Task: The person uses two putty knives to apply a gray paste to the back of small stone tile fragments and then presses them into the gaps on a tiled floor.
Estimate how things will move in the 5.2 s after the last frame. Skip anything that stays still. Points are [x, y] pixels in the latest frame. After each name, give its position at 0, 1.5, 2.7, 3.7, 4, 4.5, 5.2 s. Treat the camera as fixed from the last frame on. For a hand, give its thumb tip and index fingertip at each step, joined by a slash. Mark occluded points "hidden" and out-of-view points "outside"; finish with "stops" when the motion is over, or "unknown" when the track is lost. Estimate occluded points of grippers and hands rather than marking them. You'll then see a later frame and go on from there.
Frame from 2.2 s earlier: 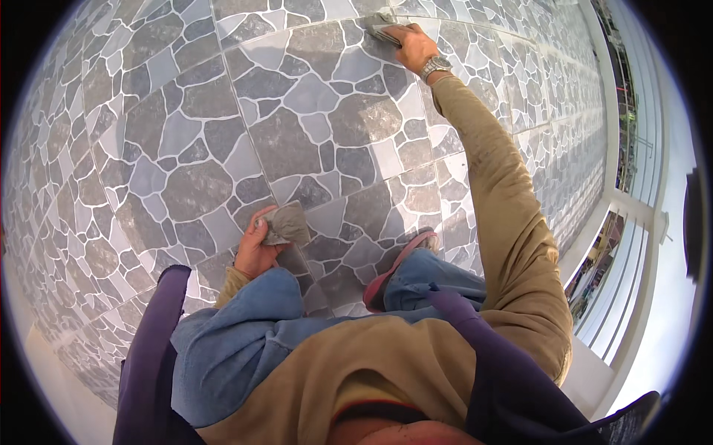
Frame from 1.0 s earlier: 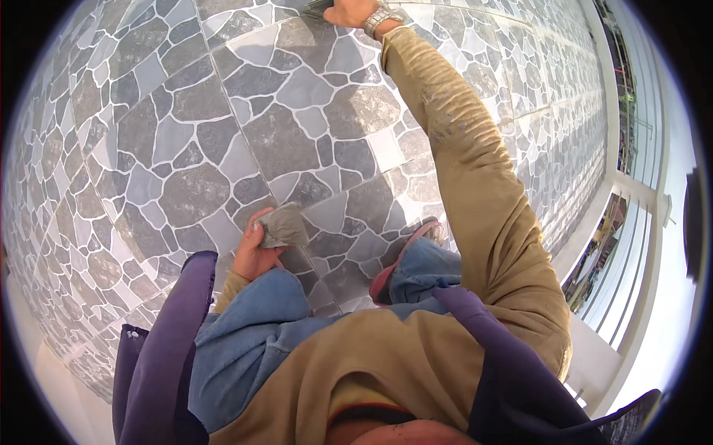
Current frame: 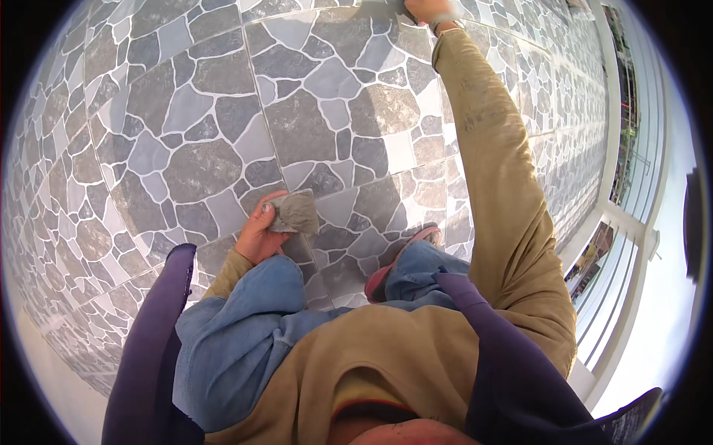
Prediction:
putty knife loaded with gray paste: [293, 212] [293, 208] [289, 207] [241, 148] [215, 159] [273, 218] [274, 214]
flat rectangular grout scraper: [403, 8] outside [274, 5] [293, 185] [304, 29] [244, 52] outside
left hand: [267, 204]/[285, 191] [268, 202]/[285, 186] [264, 201]/[280, 183] [213, 121]/[239, 118] [186, 150]/[204, 142] [250, 211]/[263, 198] [251, 208]/[265, 195]
right hand: [408, 21]/[410, 13] [303, 22]/[307, 7] [272, 23]/[284, 11] [337, 183]/[281, 184] [309, 43]/[303, 31] [264, 61]/[249, 50] [329, 3]/outside

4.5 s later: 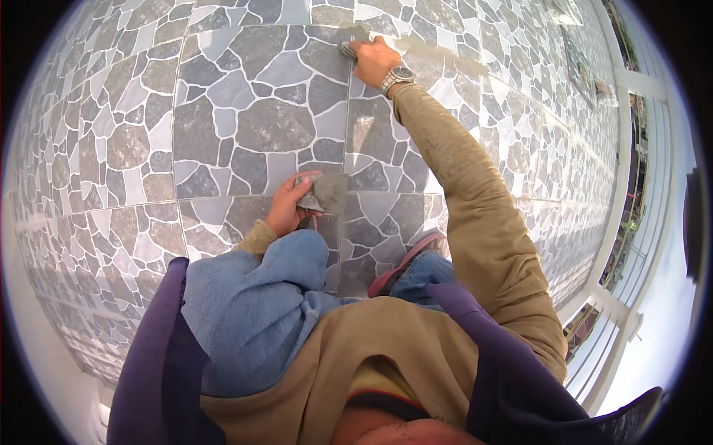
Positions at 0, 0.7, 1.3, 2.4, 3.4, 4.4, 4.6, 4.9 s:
putty knife loaded with gray paste: [323, 194] [326, 190] [323, 189] [321, 186] [324, 186] [195, 180] [205, 159] [173, 158]
flat rectangular grout scraper: [350, 49] [425, 36] [413, 23] [296, 14] [384, 25] [329, 24] [304, 72] [226, 105]
left hand: [307, 178]/[319, 174] [309, 176]/[323, 171] [306, 176]/[320, 170] [303, 173]/[319, 167] [305, 172]/[322, 165] [169, 190]/[187, 173] [176, 172]/[193, 155] [152, 171]/[170, 152]
right hand: [364, 64]/[353, 50] [425, 42]/[431, 41] [417, 35]/[413, 19] [297, 26]/[303, 23] [379, 38]/[387, 31] [340, 37]/[321, 14] [314, 95]/[293, 57] [242, 133]/[222, 89]

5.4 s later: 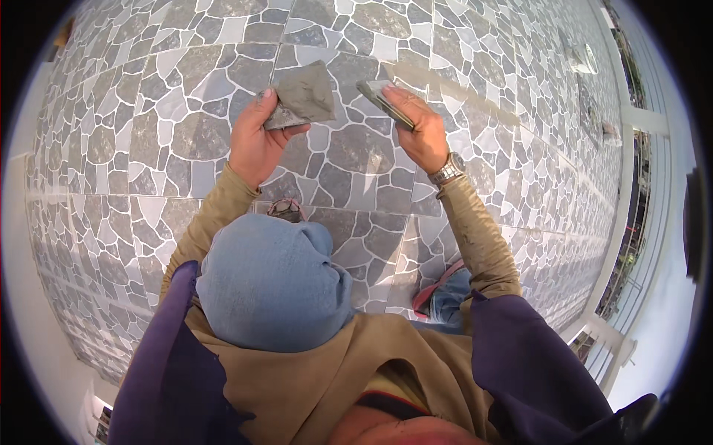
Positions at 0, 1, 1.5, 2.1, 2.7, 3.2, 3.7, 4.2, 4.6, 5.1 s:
putty knife loaded with gray paste: [301, 97] [274, 102] [325, 196] [328, 191] [320, 193] stops
flat rectangular grout scraper: [385, 103] [380, 104] [405, 55] [368, 61] [362, 42] [350, 53] [345, 80] [406, 56] [280, 45] [348, 74]
left hand: [268, 90]/[298, 85] [265, 68]/[282, 79] [304, 184]/[322, 183] [305, 179]/[325, 177] [296, 182]/[317, 179] stops
right hand: [401, 116]/[385, 91] [410, 108]/[374, 94] [413, 64]/[411, 51] [368, 75]/[368, 65] [355, 52]/[364, 51] [340, 68]/[345, 55] [348, 95]/[348, 81] [398, 62]/[407, 63] [283, 60]/[290, 53] [357, 79]/[361, 68]

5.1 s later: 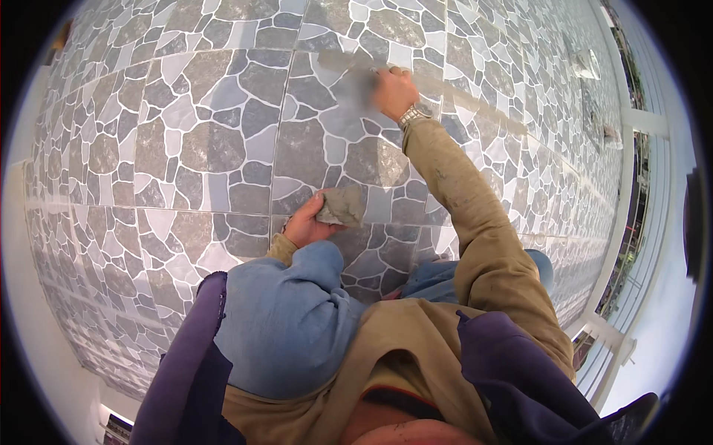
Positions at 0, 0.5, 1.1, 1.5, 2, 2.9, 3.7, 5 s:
flat rectangular grout scraper: [369, 83] [319, 41] [312, 55] [448, 75] [264, 43] [269, 56] [443, 96] [391, 57]
right hand: [378, 90]/[383, 78] [312, 53]/[324, 49] [310, 72]/[310, 58] [440, 82]/[452, 81] [266, 57]/[276, 50] [285, 67]/[270, 56] [459, 98]/[437, 89] [383, 64]/[396, 62]

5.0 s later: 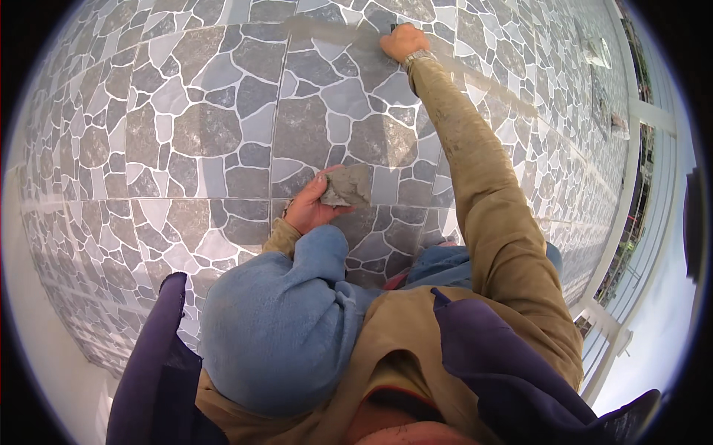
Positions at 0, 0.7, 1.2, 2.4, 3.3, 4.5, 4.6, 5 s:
putty knife loaded with gray paste: [345, 186] [349, 185] [403, 166] [424, 224] [378, 231] [367, 255] stops
flat rectangular grout scraper: [394, 29] [510, 36] [526, 148] [492, 248] [464, 258] [325, 53] [328, 51] [309, 15]
left hand: [320, 176]/[343, 167] [325, 172]/[343, 163] [389, 150]/[402, 155] [401, 220]/[423, 214] [359, 218]/[375, 214] [345, 244]/[362, 237] stops
right hand: [385, 37]/[399, 35] [510, 37]/[497, 19] [534, 155]/[525, 136] [487, 259]/[490, 241] [484, 256]/[461, 265] [343, 51]/[314, 45] [347, 51]/[318, 45] [304, 27]/[298, 18]

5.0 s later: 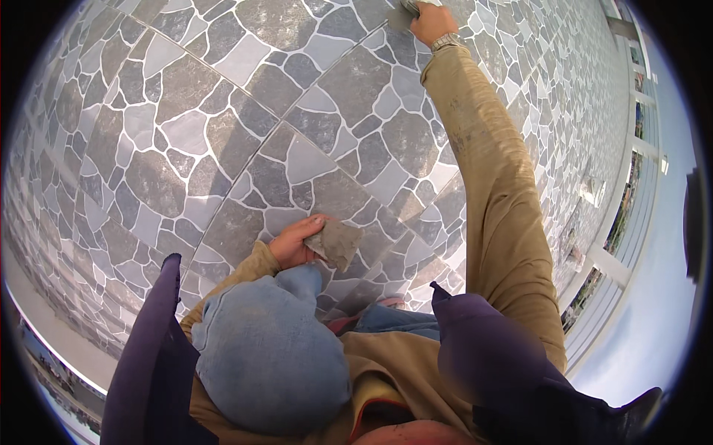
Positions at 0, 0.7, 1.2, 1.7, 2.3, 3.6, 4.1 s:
putty knife loaded with gray paste: [333, 243] [331, 242] [330, 245] [330, 240] [327, 243] [331, 240] [312, 186]
flat rectangular grout scraper: [413, 8] [379, 37] [414, 4] [335, 59] [386, 35] [338, 58] [384, 186]
left hand: [318, 220]/[336, 222] [317, 220]/[335, 222] [316, 222]/[334, 224] [318, 217]/[337, 220] [314, 219]/[331, 219] [318, 218]/[336, 220] [292, 161]/[312, 167]
right hand: [402, 13]/[402, 4] [402, 58]/[380, 32] [415, 16]/[414, 6] [347, 78]/[346, 63] [410, 54]/[390, 27] [343, 80]/[340, 63] [409, 192]/[379, 176]

